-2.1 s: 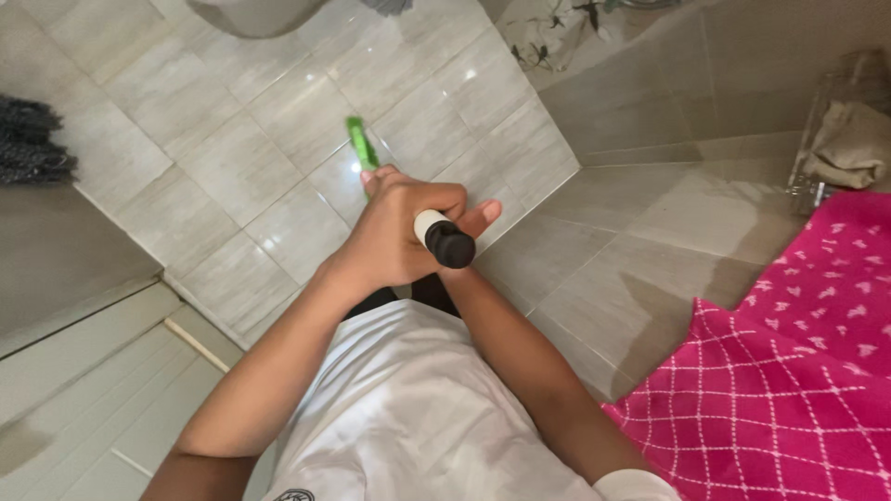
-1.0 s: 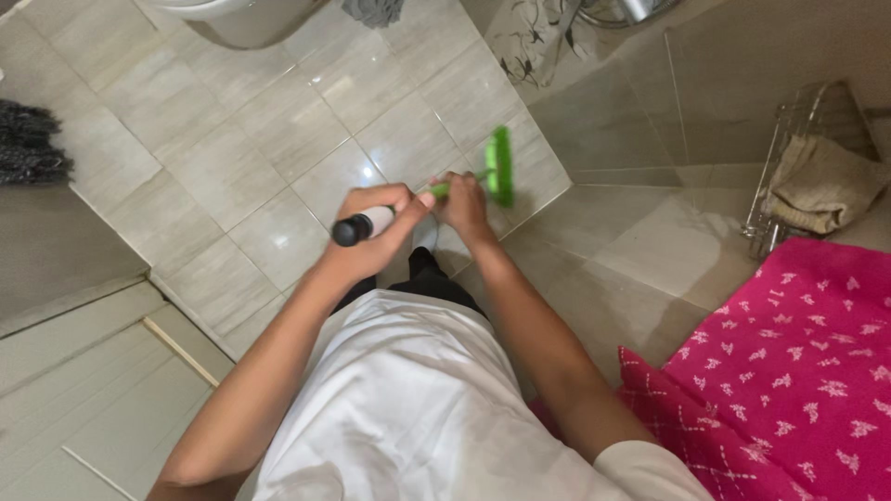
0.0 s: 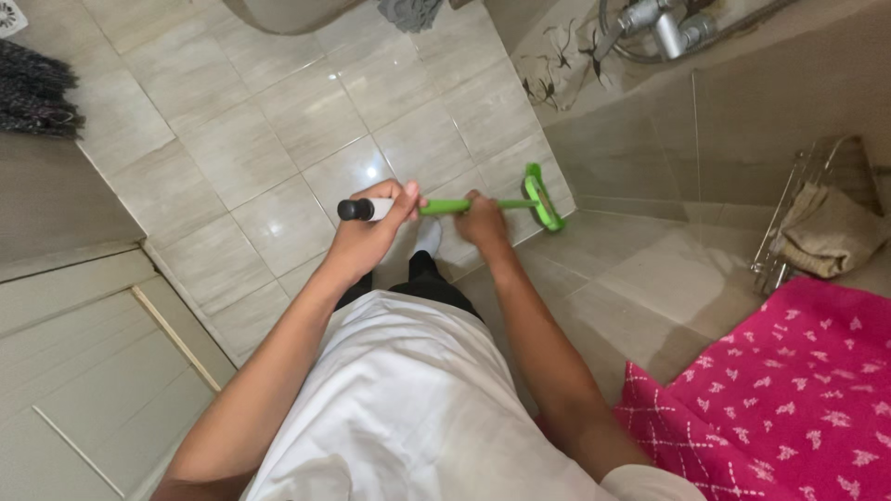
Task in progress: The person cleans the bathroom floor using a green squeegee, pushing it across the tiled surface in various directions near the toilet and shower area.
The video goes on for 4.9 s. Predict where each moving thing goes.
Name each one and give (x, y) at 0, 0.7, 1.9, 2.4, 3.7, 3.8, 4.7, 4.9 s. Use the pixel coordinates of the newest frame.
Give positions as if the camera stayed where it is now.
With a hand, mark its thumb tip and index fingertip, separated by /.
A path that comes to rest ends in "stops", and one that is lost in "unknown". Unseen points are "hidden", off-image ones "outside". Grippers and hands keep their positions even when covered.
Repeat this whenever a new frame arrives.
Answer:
green long-handled floor brush: (451, 206) (390, 185) (425, 166) (445, 179) (334, 108) (330, 112) (293, 89) (310, 100)
left hand: (416, 184)/(416, 217) (421, 221)/(371, 249) (474, 191)/(424, 226) (449, 203)/(407, 236) (261, 107)/(237, 132) (261, 108)/(238, 133) (209, 73)/(184, 108) (236, 81)/(215, 118)
right hand: (456, 207)/(466, 198) (382, 195)/(387, 173) (398, 190)/(394, 171) (447, 192)/(447, 166) (367, 129)/(370, 110) (363, 129)/(363, 110) (339, 116)/(334, 101) (350, 122)/(347, 110)

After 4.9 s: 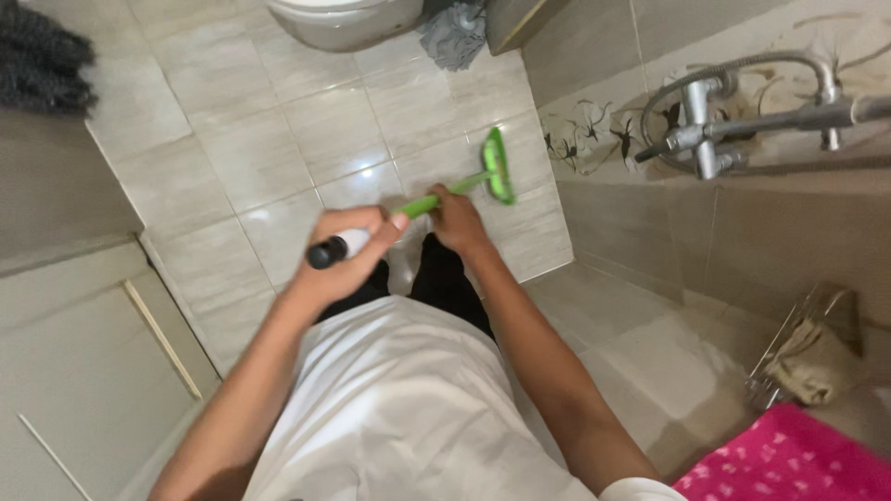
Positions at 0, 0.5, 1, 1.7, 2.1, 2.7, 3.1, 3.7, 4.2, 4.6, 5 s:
green long-handled floor brush: (422, 205) (477, 153) (507, 125) (479, 140) (460, 164) (385, 145) (438, 157) (354, 165) (305, 163) (407, 214) (400, 221)
left hand: (402, 220)/(373, 249) (554, 179)/(509, 205) (524, 130)/(507, 154) (546, 148)/(505, 190) (448, 138)/(435, 183) (450, 165)/(422, 190) (454, 167)/(419, 213) (332, 170)/(302, 207) (287, 187)/(235, 219) (372, 216)/(337, 236) (449, 294)/(407, 298)
right hand: (431, 207)/(430, 195) (458, 172)/(450, 156) (500, 134)/(495, 120) (467, 157)/(455, 136) (461, 177)/(462, 168) (375, 165)/(365, 147) (441, 167)/(432, 151) (377, 172)/(366, 160) (342, 173)/(328, 157) (420, 221)/(422, 208) (387, 243)/(385, 205)

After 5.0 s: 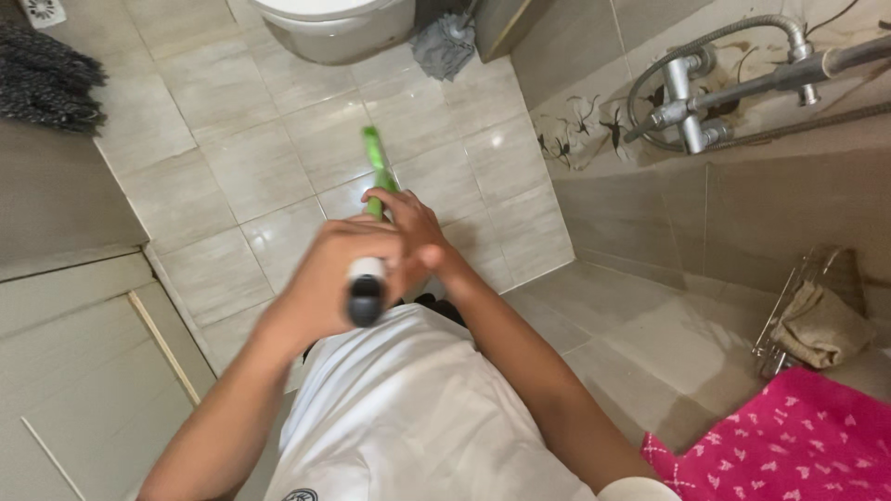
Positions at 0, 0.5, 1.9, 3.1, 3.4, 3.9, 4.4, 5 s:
green long-handled floor brush: (374, 206) (496, 274) (486, 286) (491, 263) (518, 268) (477, 269) (493, 270) (472, 282)
left hand: (418, 273)/(374, 278) (523, 319)/(476, 347) (545, 277)/(515, 305) (542, 308)/(488, 314) (524, 279)/(504, 303) (533, 303)/(502, 326) (531, 298)/(482, 330) (521, 285)/(490, 316)
right hand: (368, 233)/(366, 194) (489, 274)/(483, 253) (502, 261)/(503, 248) (463, 264)/(471, 255) (513, 265)/(516, 258) (446, 253)/(450, 240) (470, 270)/(474, 257) (471, 267)/(472, 250)

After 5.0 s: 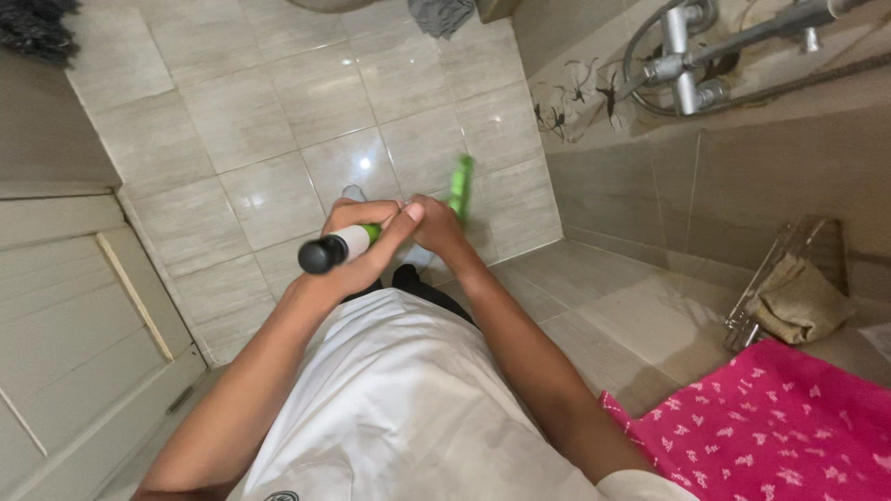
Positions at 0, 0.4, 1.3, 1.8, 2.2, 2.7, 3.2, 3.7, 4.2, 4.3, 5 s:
green long-handled floor brush: (390, 224) (348, 184) (397, 193) (366, 148) (393, 170) (321, 157) (184, 36) (352, 73) (265, 28) (228, 10) (393, 33)
left hand: (414, 215)/(380, 248) (438, 233)/(401, 252) (386, 163)/(356, 200) (468, 195)/(429, 216) (400, 162)/(371, 202) (307, 112)/(300, 149) (218, 49)/(165, 81) (314, 52)/(286, 78) outside/(206, 22) outside/(209, 19) outside/(353, 34)
right hand: (405, 218)/(409, 200) (331, 208)/(319, 161) (393, 200)/(402, 196) (343, 142)/(333, 131) (388, 188)/(402, 171) (344, 167)/(354, 165) (183, 45)/(217, 67) (370, 100)/(381, 97) (293, 75)/(292, 66) (243, 57)/(253, 51) (411, 63)/(413, 58)

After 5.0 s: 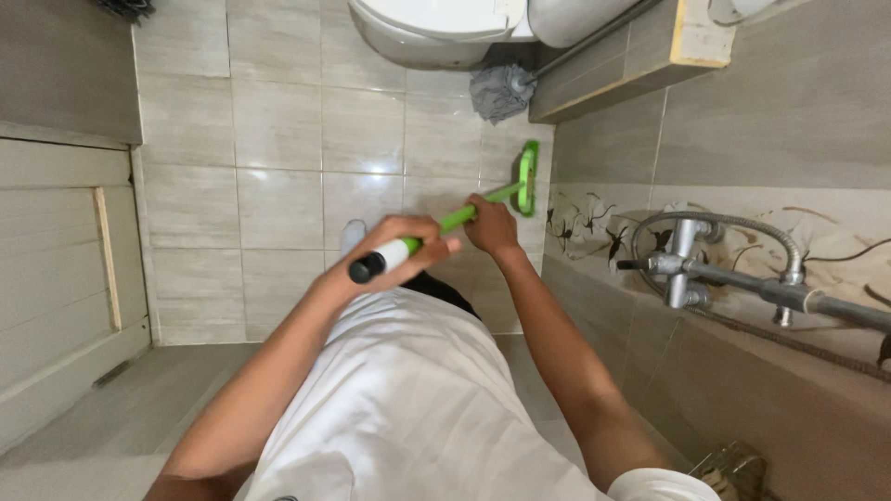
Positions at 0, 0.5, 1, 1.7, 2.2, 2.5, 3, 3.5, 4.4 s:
green long-handled floor brush: (457, 217) (366, 173) (414, 181) (178, 63) (305, 148) (267, 129) (163, 69) (298, 166) (218, 96)
left hand: (455, 246)/(422, 258) (402, 201)/(357, 226) (384, 171)/(367, 198) (127, 51)/(67, 65) (236, 115)/(212, 134) (184, 72)/(173, 98) (101, 76)/(34, 90) (226, 127)/(201, 153) (154, 104)/(81, 117)
right hand: (462, 216)/(465, 211) (357, 181)/(364, 171) (422, 193)/(427, 180) (214, 83)/(224, 79) (336, 173)/(343, 157) (304, 153)/(314, 138) (217, 94)/(210, 80) (326, 191)/(336, 182) (255, 119)/(266, 110)

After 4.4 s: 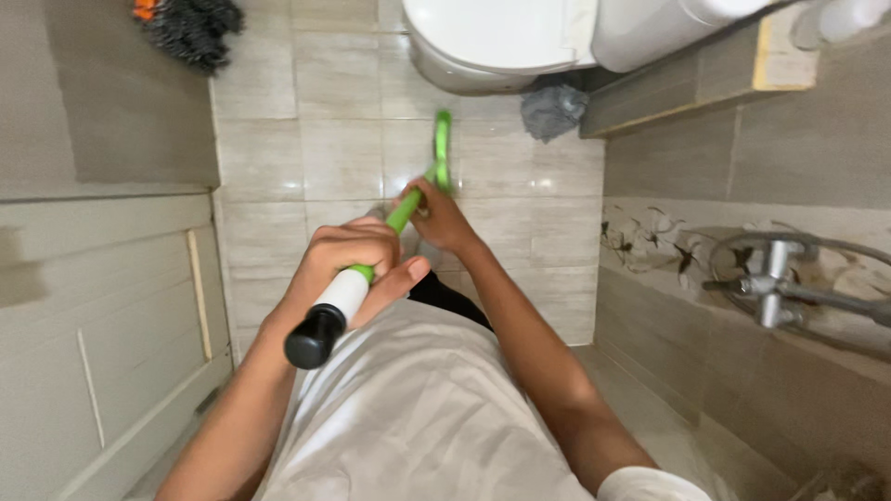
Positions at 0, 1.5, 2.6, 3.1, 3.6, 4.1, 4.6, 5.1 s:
green long-handled floor brush: (405, 209) (441, 227) (443, 236) (444, 253) (385, 235) (417, 258) (322, 207) (256, 179)
left hand: (425, 264)/(370, 283) (426, 220)/(415, 257) (473, 270)/(436, 300) (444, 242)/(432, 280) (402, 260)/(377, 296) (437, 270)/(403, 295) (279, 191)/(269, 228) (189, 189)/(152, 220)
right hand: (401, 205)/(408, 195) (436, 234)/(443, 222) (420, 242)/(432, 226) (439, 253)/(445, 241) (367, 232)/(382, 223) (438, 252)/(447, 234) (344, 212)/(349, 205) (284, 183)/(291, 174)

